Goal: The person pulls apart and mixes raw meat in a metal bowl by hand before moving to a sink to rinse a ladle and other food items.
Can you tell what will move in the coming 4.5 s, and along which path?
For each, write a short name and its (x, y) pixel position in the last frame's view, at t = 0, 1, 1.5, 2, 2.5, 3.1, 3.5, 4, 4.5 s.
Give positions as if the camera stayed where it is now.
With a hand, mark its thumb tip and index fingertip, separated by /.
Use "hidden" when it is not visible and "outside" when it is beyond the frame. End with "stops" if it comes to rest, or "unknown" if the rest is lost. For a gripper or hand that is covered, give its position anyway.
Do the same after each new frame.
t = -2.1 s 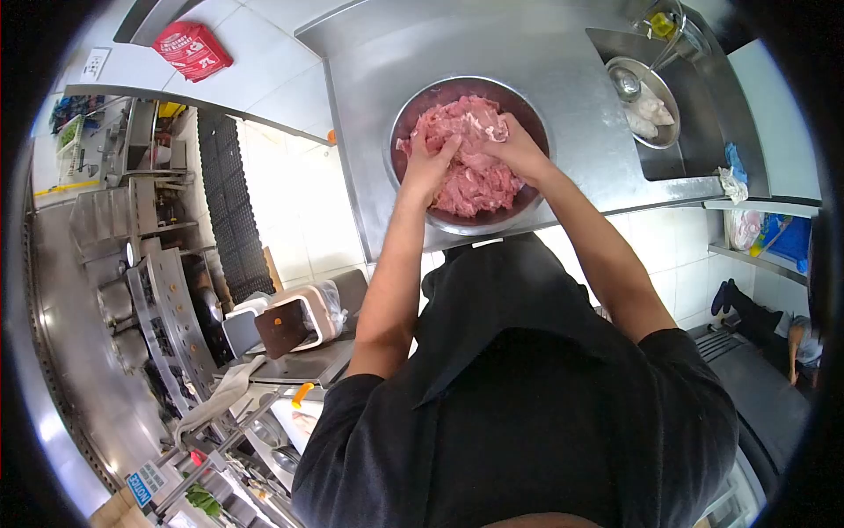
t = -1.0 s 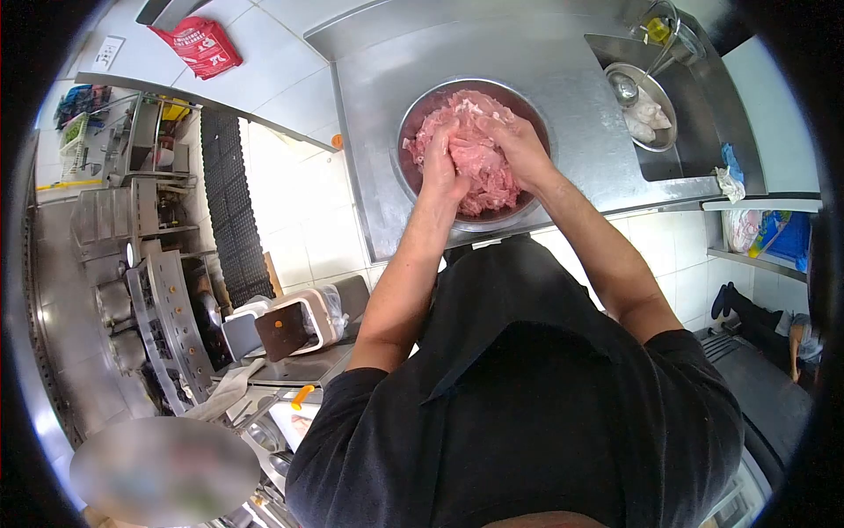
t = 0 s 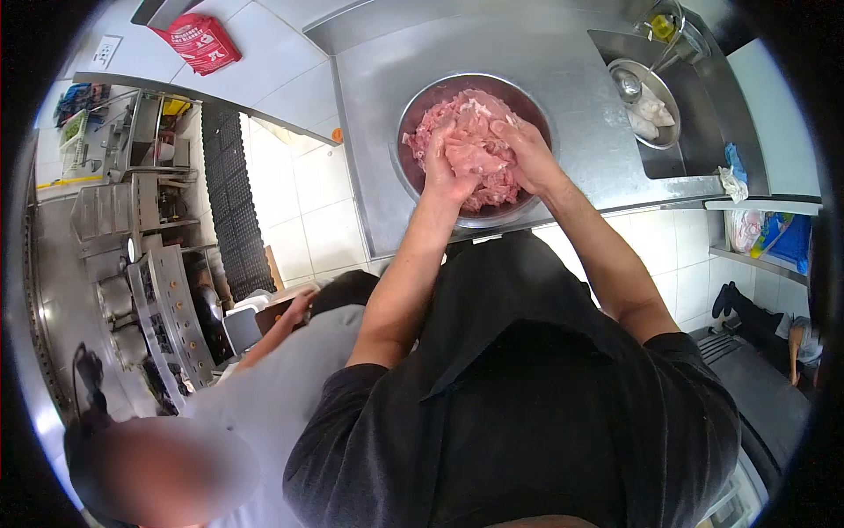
raw pink meat pieces: (475, 147) (489, 141) (467, 147) (456, 157) (469, 155) (459, 160) (465, 157) (479, 152) (474, 156)
left hand: (448, 123)/(466, 108) (465, 137)/(468, 118) (455, 132)/(451, 125) (473, 146)/(452, 131) (437, 129)/(458, 132) (446, 130)/(468, 122) (465, 150)/(484, 146) (471, 154)/(468, 135) (475, 136)/(456, 108)
right hand: (495, 124)/(481, 107) (527, 104)/(503, 93) (503, 129)/(501, 123) (477, 122)/(471, 114) (481, 116)/(469, 104) (503, 106)/(489, 101) (486, 131)/(478, 111) (489, 116)/(482, 106) (484, 131)/(473, 112)

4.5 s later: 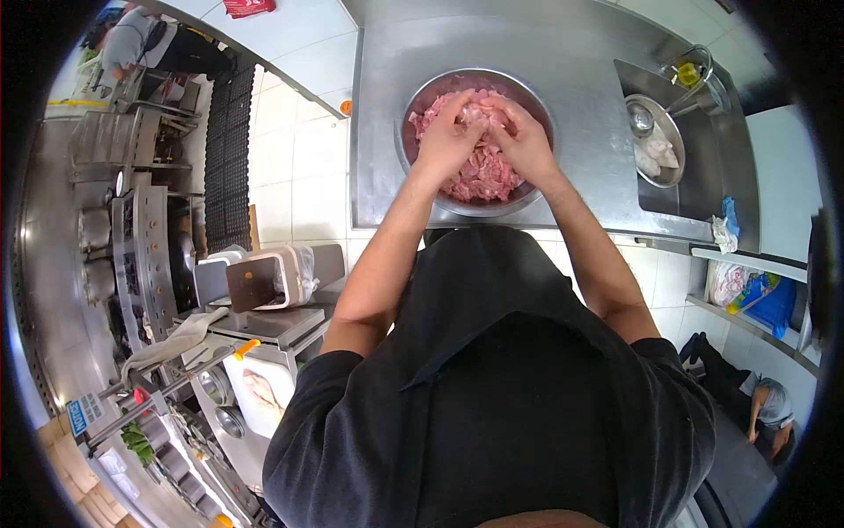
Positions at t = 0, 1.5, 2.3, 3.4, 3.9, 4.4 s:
left hand: (483, 124)/(471, 95) (482, 147)/(484, 99) (492, 138)/(489, 108) (469, 111)/(476, 94) (484, 114)/(487, 112) (487, 119)/(490, 96)
right hand: (493, 121)/(486, 101) (490, 133)/(478, 122) (503, 112)/(496, 104) (495, 114)/(498, 100) (496, 102)/(493, 94) (508, 89)/(495, 96)

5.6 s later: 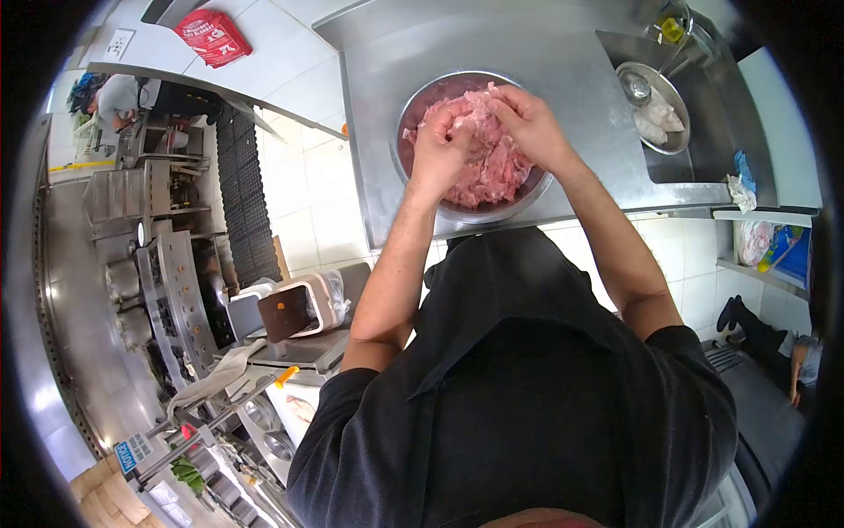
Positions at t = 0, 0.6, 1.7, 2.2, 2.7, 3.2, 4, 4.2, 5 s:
raw pink meat pieces: (480, 144) (476, 146) (459, 152) (460, 151) (463, 149) (473, 145) (482, 144) (483, 143) (474, 144)
left hand: (472, 124)/(471, 113) (472, 114)/(468, 107) (470, 131)/(473, 122) (466, 132)/(467, 124) (454, 127)/(464, 104) (458, 120)/(458, 102) (467, 115)/(467, 104) (463, 113)/(466, 103) (444, 98)/(452, 92)
right hand: (491, 105)/(484, 99) (480, 117)/(474, 103) (477, 113)/(470, 117) (469, 122)/(458, 114) (474, 138)/(456, 119) (482, 113)/(474, 110) stops

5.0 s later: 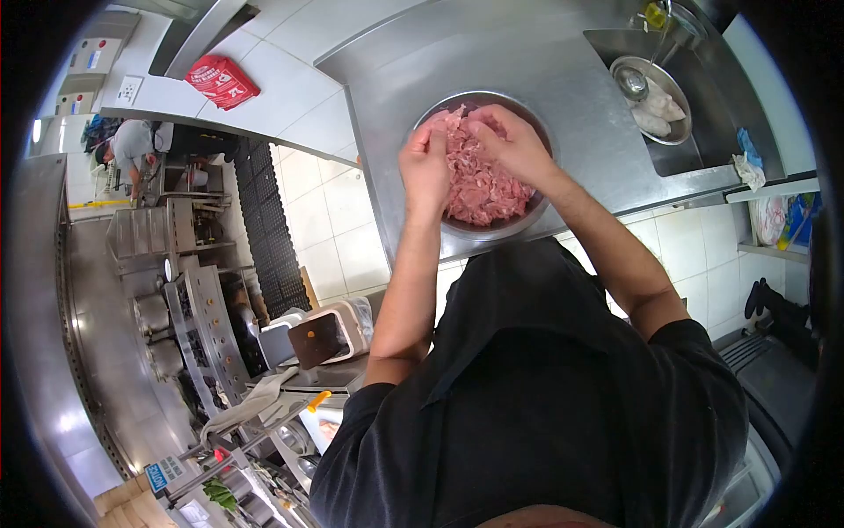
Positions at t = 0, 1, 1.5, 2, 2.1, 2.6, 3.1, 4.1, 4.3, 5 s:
left hand: (441, 125)/(447, 117) (451, 126)/(464, 127) (457, 128)/(470, 131) (454, 128)/(463, 128) (453, 129)/(464, 130) (440, 139)/(452, 142) (486, 206)/(485, 179) (458, 152)/(440, 126) (462, 153)/(439, 124) (459, 148)/(451, 135)
right hand: (475, 130)/(472, 126) (471, 119)/(464, 125) (480, 118)/(471, 121) (469, 134)/(472, 122) (470, 134)/(470, 124) (501, 134)/(494, 115) (490, 166)/(478, 143) (469, 160)/(468, 139) (472, 157)/(470, 139) (470, 160)/(471, 146)

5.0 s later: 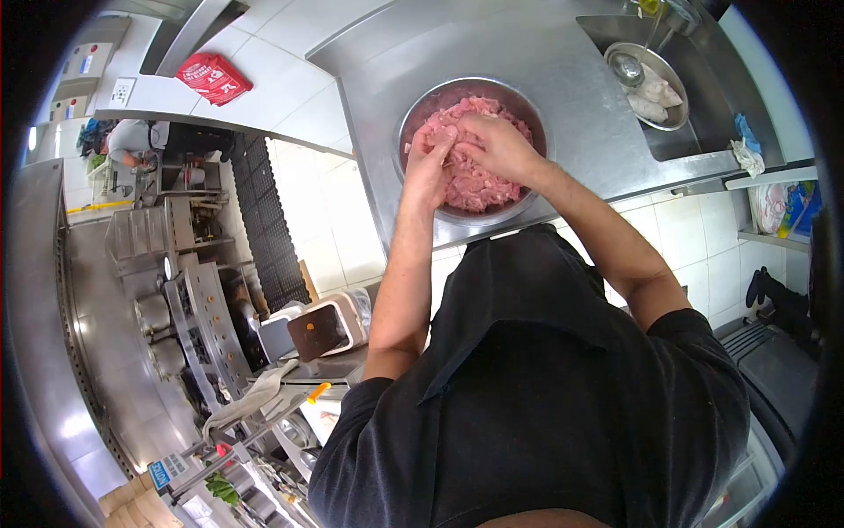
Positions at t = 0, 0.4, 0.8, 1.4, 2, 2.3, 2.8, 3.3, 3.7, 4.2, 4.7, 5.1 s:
left hand: (449, 133)/(442, 121) (442, 138)/(435, 120) (452, 137)/(438, 116) (431, 127)/(429, 117) (453, 133)/(446, 112) (454, 134)/(446, 112) (453, 134)/(448, 114) (452, 132)/(448, 116) (456, 128)/(458, 128) (457, 139)/(459, 129) (464, 138)/(467, 132) (455, 131)/(461, 130)
right hand: (461, 144)/(461, 131) (478, 132)/(469, 120) (470, 139)/(465, 129) (487, 123)/(476, 109) (463, 140)/(463, 127) (464, 138)/(467, 129) (467, 134)/(465, 128) (466, 140)/(479, 135) (474, 146)/(481, 140) (476, 148)/(471, 144) (474, 134)/(472, 122) (474, 134)/(469, 123)

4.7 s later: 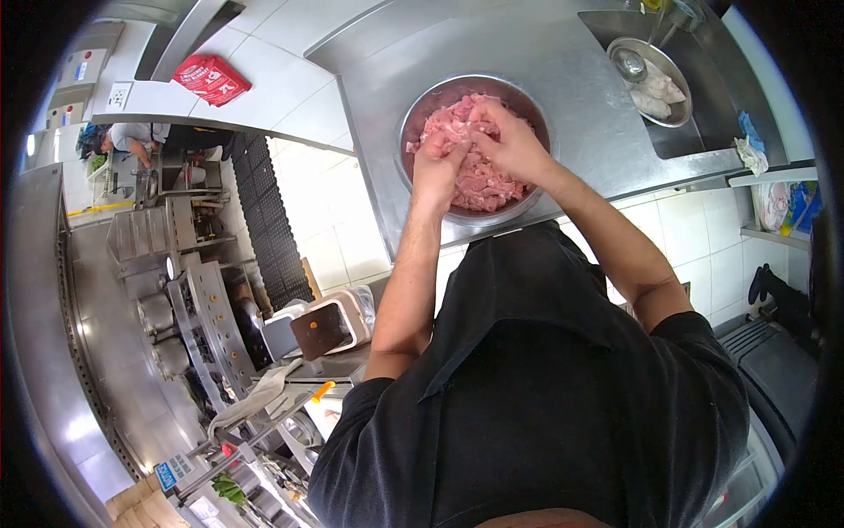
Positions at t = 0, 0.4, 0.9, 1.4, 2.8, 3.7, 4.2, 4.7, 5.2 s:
left hand: (466, 138)/(469, 132) (457, 131)/(463, 130) (461, 138)/(467, 138) (452, 130)/(452, 122) (446, 126)/(440, 117) (430, 130)/(423, 124) (461, 142)/(460, 137) (460, 133)/(466, 128) (446, 132)/(453, 124)
right hand: (476, 134)/(474, 122) (477, 134)/(471, 123) (479, 126)/(477, 120) (479, 113)/(487, 105) (488, 117)/(478, 105) (484, 131)/(479, 107) (467, 125)/(464, 128) (479, 114)/(462, 122) (469, 136)/(463, 132)

